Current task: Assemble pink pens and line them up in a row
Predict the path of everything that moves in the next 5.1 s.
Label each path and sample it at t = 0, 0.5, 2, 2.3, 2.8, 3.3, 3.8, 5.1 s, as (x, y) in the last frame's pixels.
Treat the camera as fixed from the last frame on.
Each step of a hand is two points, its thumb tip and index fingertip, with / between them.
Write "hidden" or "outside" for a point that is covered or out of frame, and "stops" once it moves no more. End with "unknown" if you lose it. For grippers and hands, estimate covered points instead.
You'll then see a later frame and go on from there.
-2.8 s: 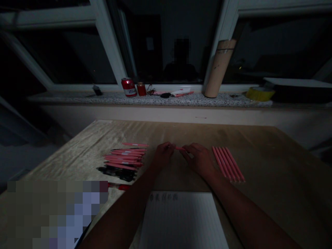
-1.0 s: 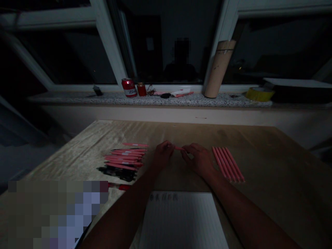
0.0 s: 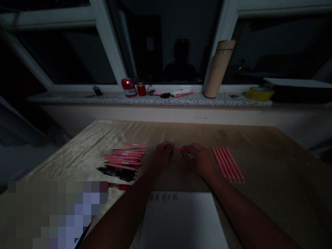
short pink pen barrel section: (174, 147) (174, 147) (173, 147) (175, 140) (186, 140) (184, 139) (183, 137) (164, 129)
left hand: (174, 144)/(172, 153) (174, 143)/(171, 154) (173, 143)/(171, 153) (180, 142)/(177, 149) (187, 147)/(186, 148) (185, 148)/(185, 148) (183, 145)/(184, 145) (167, 136)/(165, 136)

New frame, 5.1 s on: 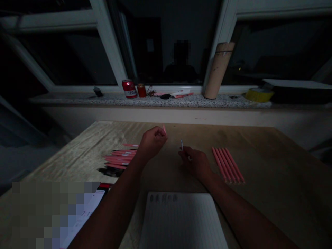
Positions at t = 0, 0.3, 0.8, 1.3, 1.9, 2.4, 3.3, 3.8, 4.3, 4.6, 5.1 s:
short pink pen barrel section: (164, 130) hidden hidden hidden (166, 163) stops
left hand: (167, 136)/(165, 137) (160, 148)/(158, 149) (163, 159)/(162, 157) (166, 162)/(165, 159) (180, 151)/(181, 147) (179, 140)/(177, 141) (170, 155)/(171, 154) (171, 156)/(172, 154) (177, 150)/(178, 145) (182, 151)/(185, 151) (179, 141)/(178, 143)

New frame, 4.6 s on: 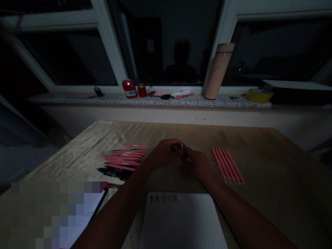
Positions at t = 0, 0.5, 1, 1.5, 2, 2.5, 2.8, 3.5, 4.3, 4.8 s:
white pen refill: (182, 147) (179, 142) (173, 139) (174, 142) (174, 149) (174, 154) (174, 154) (175, 154) (176, 161) (177, 161)
left hand: (182, 152)/(184, 151) (179, 142)/(178, 143) (173, 135)/(172, 139) (172, 143)/(172, 142) (172, 150)/(173, 151) (169, 154)/(173, 153) (169, 155)/(173, 153) (172, 154)/(175, 153) (168, 157)/(170, 155) (167, 159)/(170, 156)

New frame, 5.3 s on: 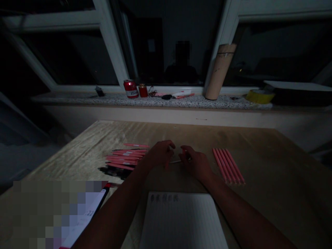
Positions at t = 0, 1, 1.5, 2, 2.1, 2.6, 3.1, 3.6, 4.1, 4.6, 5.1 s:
left hand: (171, 152)/(175, 149) (178, 149)/(180, 148) (177, 146)/(180, 154) unknown
right hand: (183, 156)/(181, 148) (182, 155)/(180, 150) (181, 156)/(177, 151) (184, 157)/(176, 153) (185, 156)/(176, 152) (188, 154)/(179, 146) (188, 156)/(181, 152) (185, 156)/(184, 157) (182, 155)/(180, 152) (184, 153)/(181, 153) (185, 155)/(182, 155)

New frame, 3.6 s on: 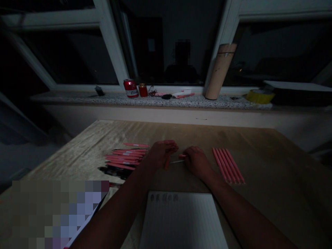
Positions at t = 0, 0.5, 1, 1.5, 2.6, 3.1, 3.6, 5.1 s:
left hand: (173, 146)/(174, 142) (179, 149)/(180, 145) (181, 152)/(181, 154) (171, 155)/(171, 158) (174, 156)/(174, 157) (164, 141)/(166, 145) (166, 143)/(168, 147) (171, 158)/(171, 154)
right hand: (185, 156)/(184, 156) (182, 155)/(180, 151) (184, 153)/(181, 152) (185, 155)/(182, 154) (188, 155)/(186, 155) unknown

